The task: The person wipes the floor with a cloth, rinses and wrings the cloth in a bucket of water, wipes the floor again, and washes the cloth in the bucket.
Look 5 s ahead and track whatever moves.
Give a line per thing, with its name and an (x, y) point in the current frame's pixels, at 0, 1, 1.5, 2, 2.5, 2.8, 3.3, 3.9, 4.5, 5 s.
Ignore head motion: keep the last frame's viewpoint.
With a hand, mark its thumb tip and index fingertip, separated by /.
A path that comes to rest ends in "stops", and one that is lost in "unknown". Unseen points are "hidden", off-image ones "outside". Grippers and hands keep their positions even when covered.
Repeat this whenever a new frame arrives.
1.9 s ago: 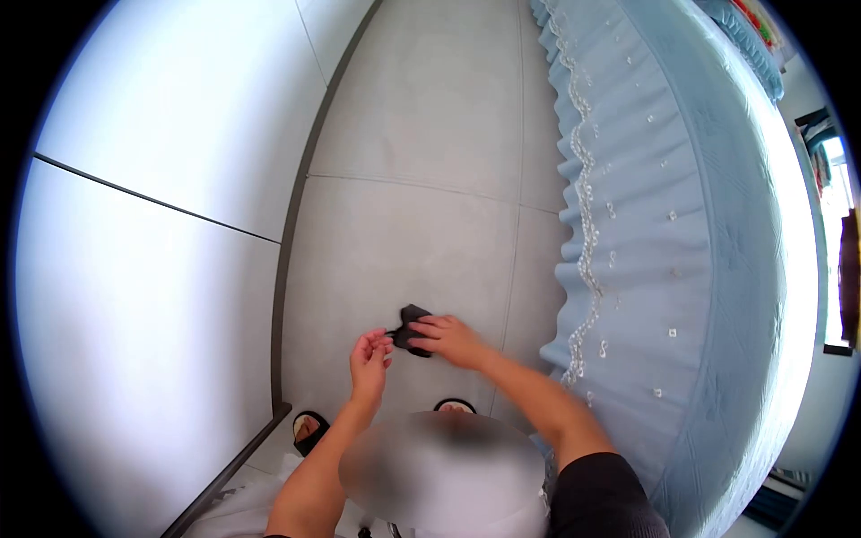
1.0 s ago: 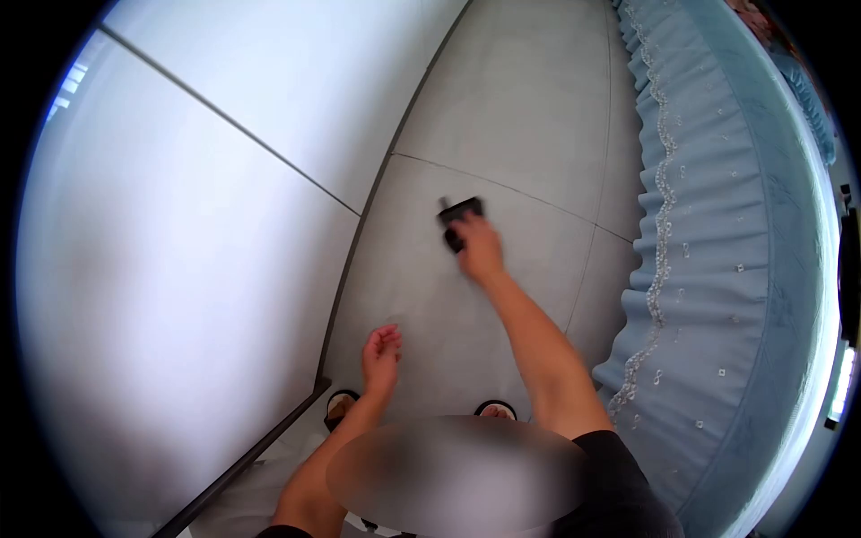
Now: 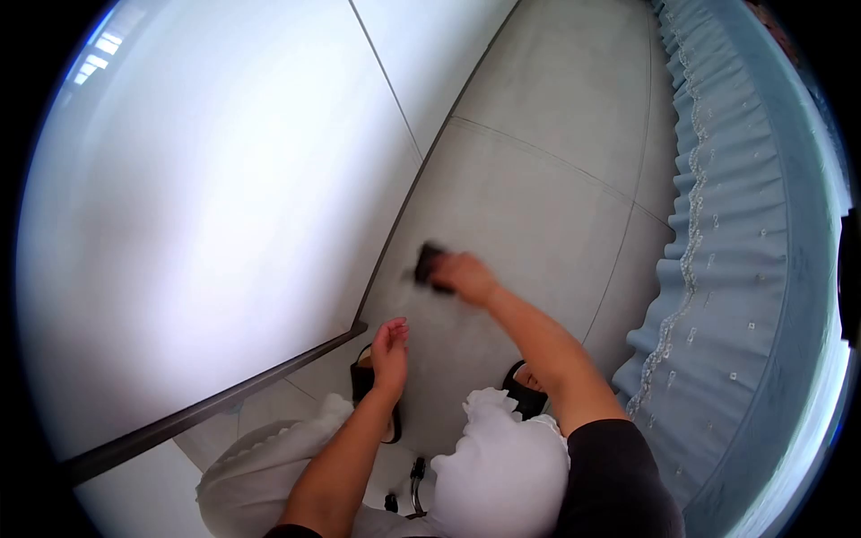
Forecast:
dark grey and yellow cloth: (435, 268) (468, 296) (522, 267) (537, 268) (505, 218) (496, 245) (506, 280) (496, 345) (504, 317) (571, 307)
left hand: (402, 335)/(405, 323) (425, 324)/(429, 312) (444, 311)/(447, 299) (454, 324)/(458, 310) (436, 315)/(440, 300) (439, 316)/(441, 300) (448, 334)/(451, 318) (438, 371)/(446, 355) (463, 371)/(469, 358) (490, 351)/(496, 336)
right hand: (454, 283)/(439, 279) (479, 312)/(467, 308) (529, 291)/(516, 277) (549, 277)/(551, 251) (505, 246)/(499, 225) (513, 266)/(500, 260) (522, 303)/(508, 295) (506, 372)/(486, 346) (512, 333)/(496, 325) (564, 338)/(561, 315)

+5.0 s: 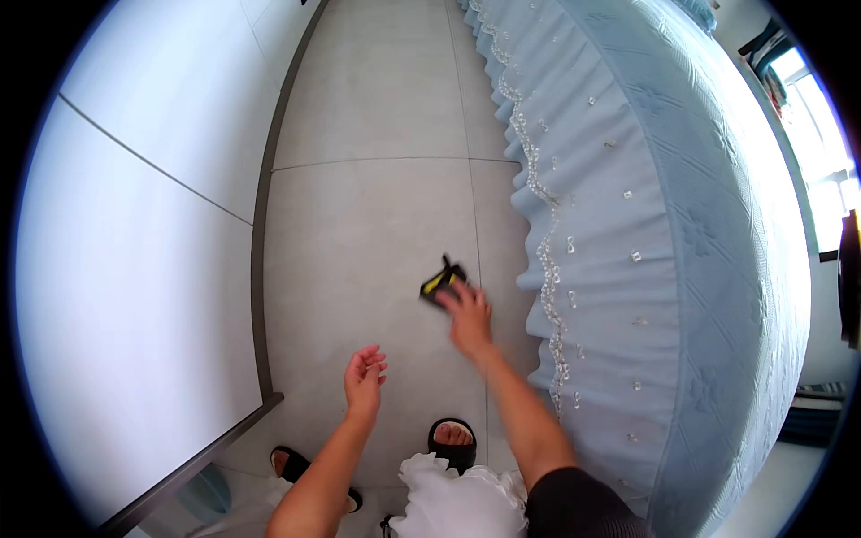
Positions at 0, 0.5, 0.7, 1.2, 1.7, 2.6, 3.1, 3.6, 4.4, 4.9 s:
dark grey and yellow cloth: (445, 286) (470, 291) (441, 357) (485, 365) (493, 369) (469, 405) (405, 397) (338, 420) (297, 412) (404, 436)
left hand: (379, 365)/(378, 349) (387, 375)/(388, 360) (388, 382)/(390, 367) (395, 404)/(396, 388) (361, 435)/(360, 420) (352, 458)/(353, 444) (326, 458)/(326, 445) (301, 457)/(301, 446) (280, 467)/(280, 456) (305, 493)/(307, 482)
right hand: (456, 318)/(437, 299) (476, 318)/(463, 302) (464, 369)/(447, 360) (481, 392)/(478, 366) (478, 391)/(486, 368) (469, 414)/(475, 392) (416, 412)/(416, 391) (358, 421)/(344, 404) (312, 430)/(292, 414) (407, 448)/(410, 427)

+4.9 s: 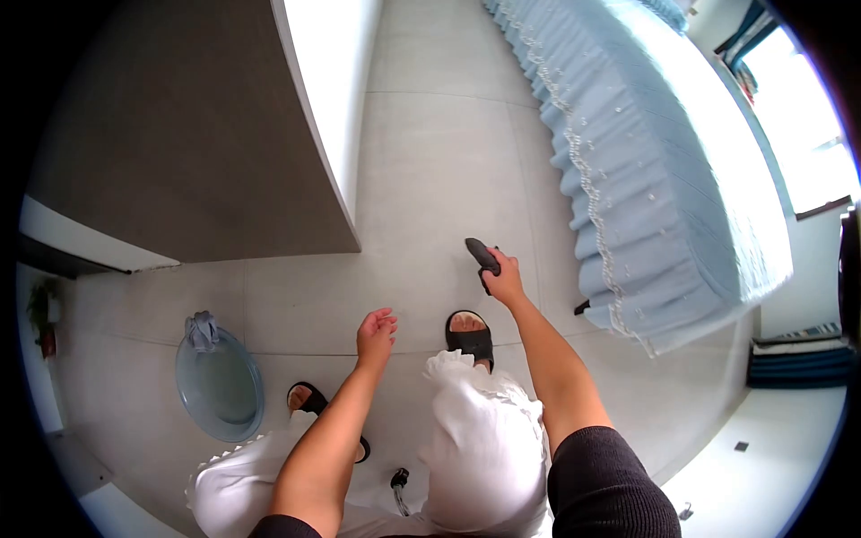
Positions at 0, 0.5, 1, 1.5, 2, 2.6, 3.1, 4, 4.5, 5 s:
dark grey and yellow cloth: (484, 261) (517, 321) (528, 321) (474, 250) (527, 279) (536, 334) (530, 292) (556, 356) (521, 336) (496, 345)
left hand: (390, 321)/(392, 311) (420, 340)/(423, 328) (449, 322)/(453, 314) (453, 302)/(455, 294) (480, 300)/(482, 293) (487, 314)/(490, 306) (476, 316)/(478, 309) (491, 336)/(494, 329) (464, 334)/(466, 327) (466, 349)/(469, 339)
right hand: (486, 274)/(489, 251) (502, 331)/(518, 317) (514, 331)/(533, 317) (472, 269)/(467, 253) (520, 293)/(527, 276) (529, 345)/(543, 332) (521, 308)/(535, 292) (553, 361)/(564, 350) (525, 344)/(535, 332) (496, 350)/(507, 343)

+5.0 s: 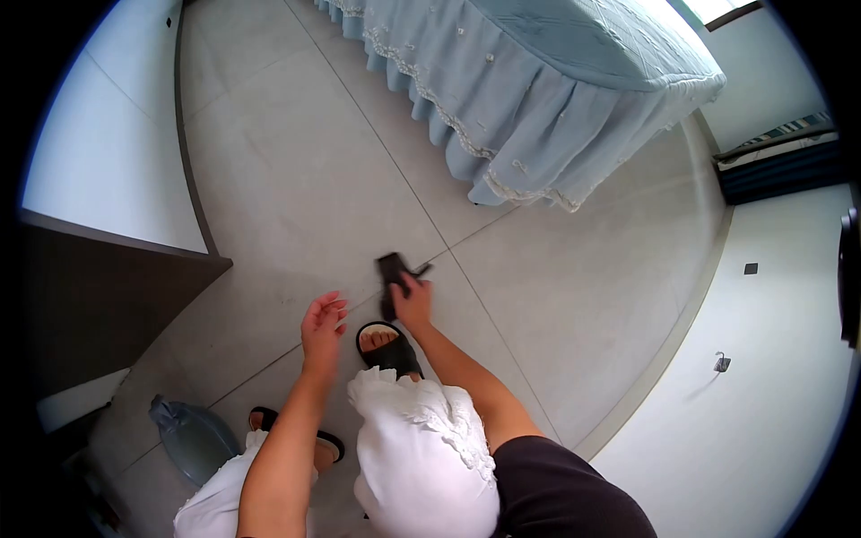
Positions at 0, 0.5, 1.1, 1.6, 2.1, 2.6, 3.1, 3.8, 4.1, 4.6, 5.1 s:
dark grey and yellow cloth: (394, 281) (443, 300) (450, 339) (347, 292) (452, 332) (449, 363) (449, 362) (517, 433) (481, 402) (516, 404) (383, 342)
left hand: (335, 307)/(337, 294) (315, 338)/(316, 323) (308, 358)/(311, 345) (279, 357)/(281, 345) (292, 359)/(295, 349) (297, 396)/(300, 384) (334, 401)/(338, 392) (401, 393)/(407, 384) (402, 396)/(408, 387) unknown
right hand: (396, 286)/(407, 273) (430, 318)/(453, 289) (436, 367)/(452, 330) (354, 322)/(338, 291) (440, 353)/(446, 324) (445, 373)/(463, 350) (434, 378)/(451, 358) (494, 432)/(520, 427) (477, 411)/(495, 397) (496, 411)/(525, 403) (401, 361)/(397, 340)

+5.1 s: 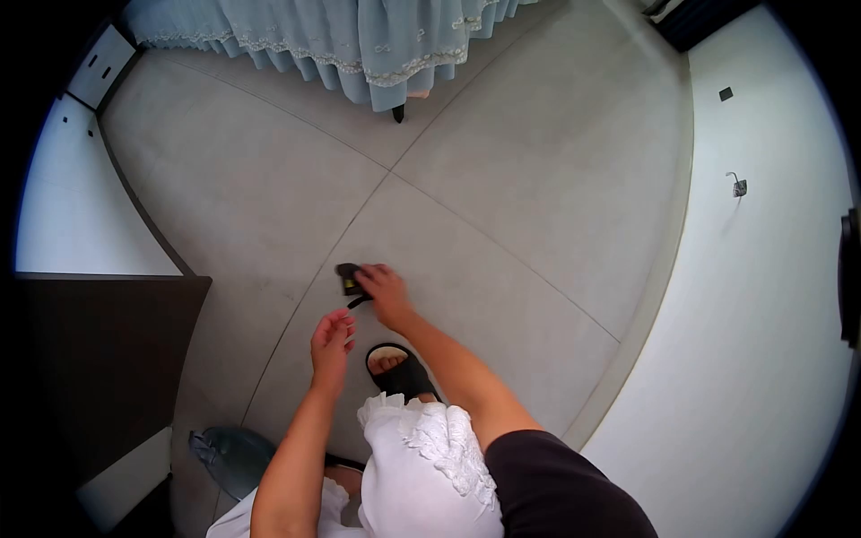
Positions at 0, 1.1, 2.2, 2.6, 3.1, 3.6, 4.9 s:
dark grey and yellow cloth: (357, 280) (304, 247) (303, 288) (284, 359) (410, 326) (421, 318) (473, 376)
left hand: (344, 323)/(347, 312) (283, 349)/(283, 339) (265, 371)/(265, 362) (268, 390)/(268, 380) (332, 392)/(335, 380) (347, 390)/(350, 381) (453, 390)/(458, 380)
right hand: (383, 293)/(368, 272) (319, 270)/(304, 244) (319, 304)/(297, 279) (301, 363)/(279, 343) (408, 327)/(411, 299) (422, 332)/(421, 304) (486, 382)/(478, 365)

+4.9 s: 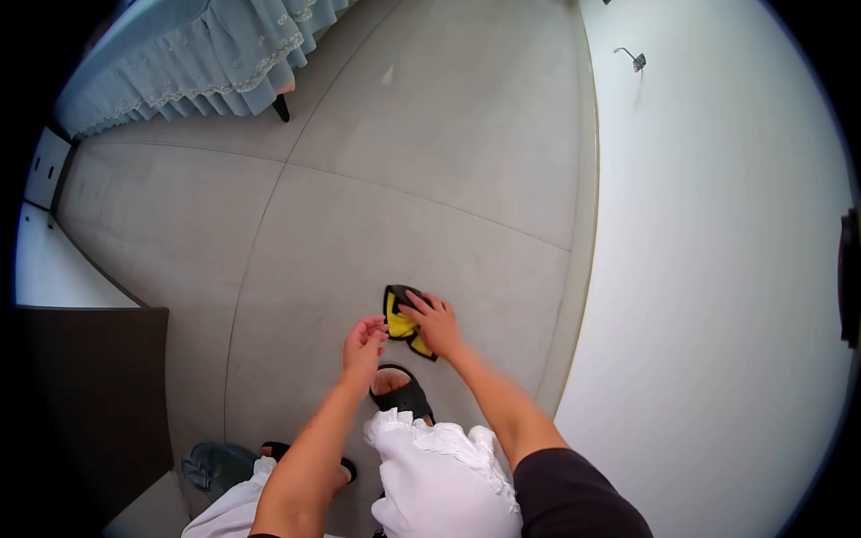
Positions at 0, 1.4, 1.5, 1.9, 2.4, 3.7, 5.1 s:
dark grey and yellow cloth: (406, 317) (433, 252) (476, 253) (465, 238) (438, 297) (445, 306) (514, 373)
left hand: (379, 330)/(382, 319) (365, 317)/(368, 307) (372, 317)/(375, 307) (406, 308)/(410, 297) (414, 323)/(418, 312) (392, 347)/(396, 336) (415, 395)/(422, 385)
right hand: (424, 321)/(406, 305) (435, 274)/(428, 258) (464, 270)/(463, 250) (472, 260)/(462, 244) (451, 314)/(438, 300) (443, 325)/(443, 307) (497, 380)/(519, 370)

